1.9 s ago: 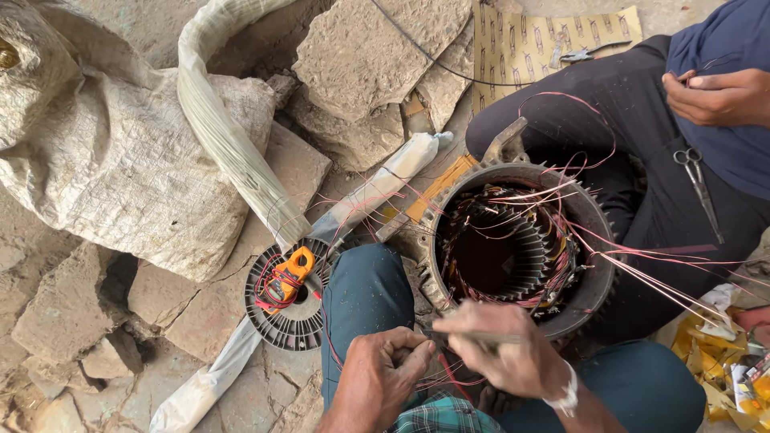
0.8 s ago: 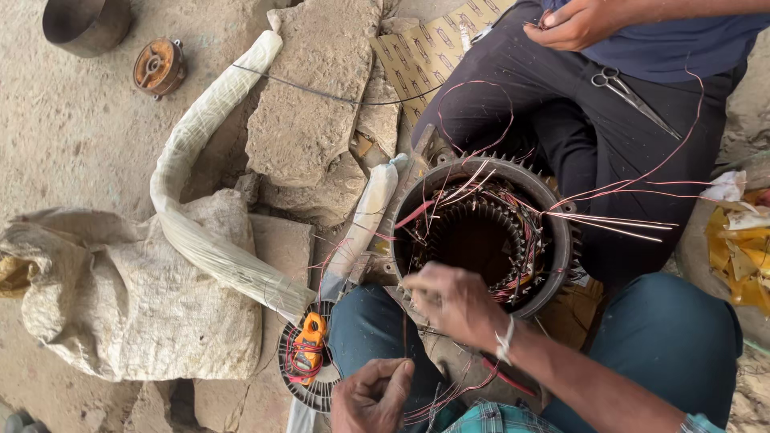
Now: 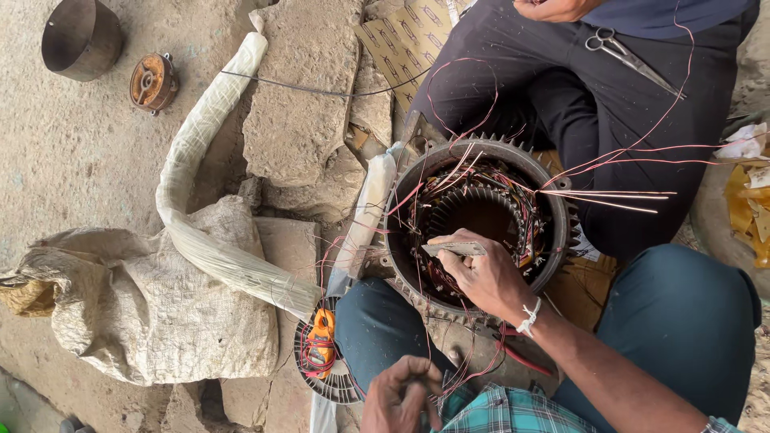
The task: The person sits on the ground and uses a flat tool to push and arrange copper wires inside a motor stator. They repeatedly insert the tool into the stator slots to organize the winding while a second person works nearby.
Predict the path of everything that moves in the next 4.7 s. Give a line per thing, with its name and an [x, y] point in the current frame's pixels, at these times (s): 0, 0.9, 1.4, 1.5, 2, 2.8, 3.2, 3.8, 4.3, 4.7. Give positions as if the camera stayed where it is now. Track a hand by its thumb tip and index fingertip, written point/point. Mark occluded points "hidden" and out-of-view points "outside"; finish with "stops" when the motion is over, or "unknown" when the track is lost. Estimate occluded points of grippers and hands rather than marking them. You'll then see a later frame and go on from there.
flat metal scraper blade: [454, 249] [418, 348] [449, 243] [444, 250] [418, 260] [471, 322] [449, 271] [451, 338] [445, 335] [467, 329]
bunch of thin copper lead wires: [426, 331] [396, 331] [442, 314] [447, 314] [441, 316] [433, 330] [425, 331] [408, 331] [419, 344] [424, 344]
left hand: [416, 383]/[435, 381] [399, 363]/[403, 365] [462, 375]/[470, 365] [471, 375]/[479, 365] [471, 373]/[477, 364] [443, 386]/[458, 379] [442, 377]/[459, 371] [415, 363]/[415, 357] [424, 390]/[437, 378] [428, 397]/[442, 382]
right hand: [453, 264]/[444, 258] [403, 326]/[386, 320] [452, 256]/[442, 249] [440, 260]/[428, 253] [412, 277]/[404, 270] [456, 334]/[444, 333] [433, 288]/[422, 283] [428, 329]/[409, 319] [418, 337]/[401, 331] [445, 335]/[429, 332]

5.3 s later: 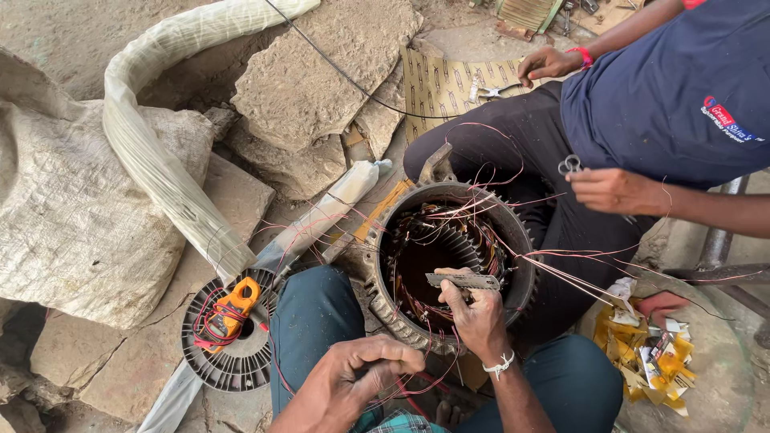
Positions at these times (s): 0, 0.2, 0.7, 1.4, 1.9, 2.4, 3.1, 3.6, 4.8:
flat metal scraper blade: [462, 280] [464, 282] [469, 275] [432, 274] [413, 272] [432, 267] [441, 349] [436, 300] [413, 326]
bunch of thin copper lead wires: [428, 325] [428, 319] [411, 302] [431, 325] [427, 331] [426, 326] [403, 329] [391, 309] [367, 307]
left hand: [393, 378]/[414, 365] [384, 368]/[414, 333] [372, 330]/[386, 296] [467, 395]/[465, 389] [452, 396]/[460, 382] [430, 391]/[446, 364] [414, 386]/[428, 362] [364, 328]/[378, 323] [351, 343]/[358, 335]
right hand: [445, 284]/[441, 274] [446, 282]/[441, 274] [449, 279]/[446, 268] [420, 275]/[412, 264] [403, 292]/[396, 282] [423, 275]/[416, 265] [422, 345]/[410, 335] [428, 305]/[417, 294] [399, 344]/[385, 340]

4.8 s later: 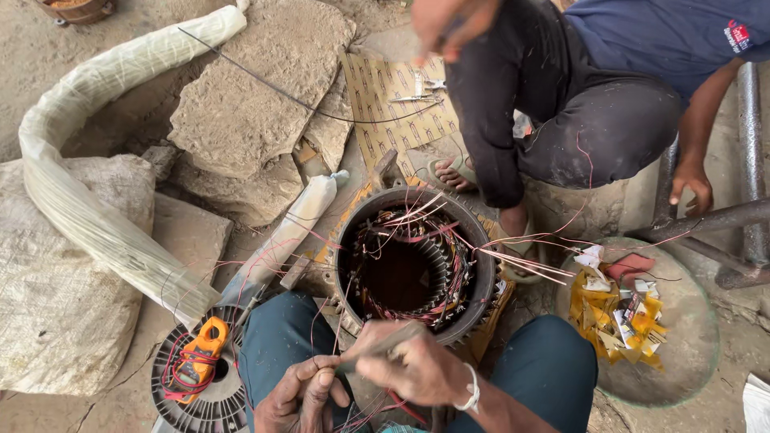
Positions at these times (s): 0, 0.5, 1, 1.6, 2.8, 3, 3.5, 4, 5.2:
flat metal scraper blade: [383, 345] [420, 346] [465, 297] [385, 283] [418, 354] [390, 278] [399, 279] [395, 287] [373, 362]
bunch of thin copper lead wires: [339, 331] [355, 357] [337, 337] [400, 345] [376, 344] [378, 346] [377, 347] [368, 344] [333, 330]
left hand: [327, 371]/[334, 361] [348, 377]/[330, 352] [355, 391]/[333, 404] [439, 399]/[409, 410] [399, 398]/[385, 419] [404, 393]/[387, 425] [394, 395]/[374, 423] [371, 390]/[348, 423] [303, 373]/[296, 418]
right hand: [370, 366]/[357, 365] [403, 367]/[384, 372] [441, 312]/[419, 310] [385, 293]/[373, 284] [399, 369]/[388, 369] [374, 289]/[367, 283] [388, 285]/[380, 279] [380, 289]/[372, 281] [369, 349]/[351, 346]

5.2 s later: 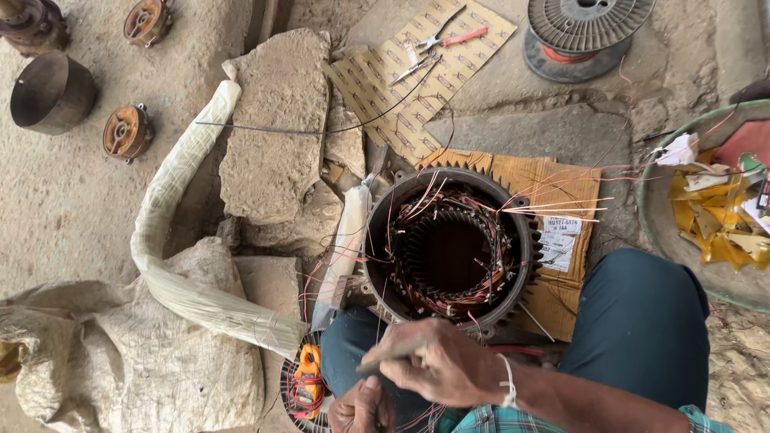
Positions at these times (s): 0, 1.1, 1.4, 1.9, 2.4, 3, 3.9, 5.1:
flat metal scraper blade: [395, 354] [432, 279] [438, 275] [436, 273] [437, 272] [427, 272] [462, 313] [408, 271]
bunch of thin copper lead wires: [380, 331] [369, 337] [374, 331] [395, 309] [404, 324] [449, 307] [445, 311] [398, 340]
left hand: [366, 377]/[373, 416] [369, 382]/[372, 391] [367, 385]/[349, 377] [396, 367]/[392, 338] [397, 384]/[425, 374] [534, 371]/[523, 381] [525, 390]/[507, 392] [456, 407]/[461, 389]
right hand: [384, 344]/[372, 347] [425, 289]/[446, 308] [430, 288]/[446, 308] [429, 284]/[432, 295] [425, 282]/[419, 281] [428, 280]/[412, 277] [451, 315]/[440, 313] [402, 290]/[392, 284]

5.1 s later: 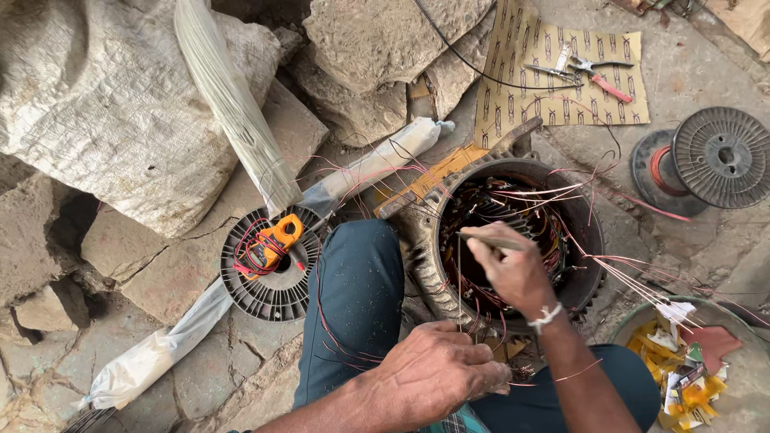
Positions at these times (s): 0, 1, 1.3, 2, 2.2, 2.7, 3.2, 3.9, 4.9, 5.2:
flat metal scraper blade: [493, 241] [477, 263] [507, 245] [481, 299] [501, 309] [513, 316] [488, 356] [523, 250] [523, 265] [476, 295]
bunch of thin copper lead wires: [460, 295] [436, 260] [453, 273] [422, 283] [430, 290] [429, 289] [412, 286] [498, 290] [478, 289] [462, 283]
left hand: [486, 393]/[499, 382] [433, 291]/[445, 285] [455, 319]/[462, 312] [431, 330]/[435, 321] [444, 340]/[448, 329] [444, 343]/[447, 330] [424, 337]/[421, 336] [501, 376]/[509, 368] [491, 369]/[462, 376] [482, 351]/[459, 361]
right hand: [472, 250]/[465, 237] [462, 258]/[456, 236] [484, 245]/[472, 229] [460, 319]/[445, 315] [479, 315]/[458, 316] [482, 327]/[464, 328] [466, 378]/[445, 374] [510, 255]/[499, 236] [510, 276]/[498, 267] [464, 296]/[452, 287]

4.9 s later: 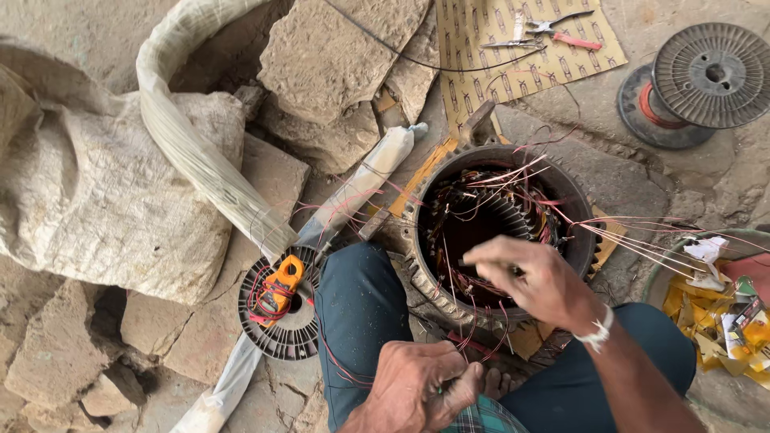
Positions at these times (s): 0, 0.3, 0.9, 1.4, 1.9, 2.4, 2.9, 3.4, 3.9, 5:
flat metal scraper blade: [493, 265] [459, 304] [475, 300] [449, 268] [554, 276] [505, 269] [507, 269] [508, 266] [525, 257] [541, 271]
bunch of thin copper lead wires: [454, 298] [434, 298] [418, 303] [400, 320] [402, 203] [402, 203] [418, 187] [471, 138] [462, 148] [462, 148]
left hand: [475, 375]/[451, 387] [459, 359]/[441, 374] [423, 343]/[419, 368] [395, 366]/[370, 382] [396, 307]/[399, 284] [459, 235]/[454, 186] [421, 176]/[414, 183] [450, 187]/[441, 179] [410, 373]/[431, 334] [363, 382]/[372, 338]
right hand: [484, 279]/[472, 272] [447, 308]/[435, 301] [447, 285]/[431, 276] [439, 271]/[430, 270] [530, 271]/[516, 263] [487, 273]/[484, 266] [489, 273]/[486, 276] [488, 264]/[483, 257] [501, 251]/[495, 242] [546, 277]/[538, 274]

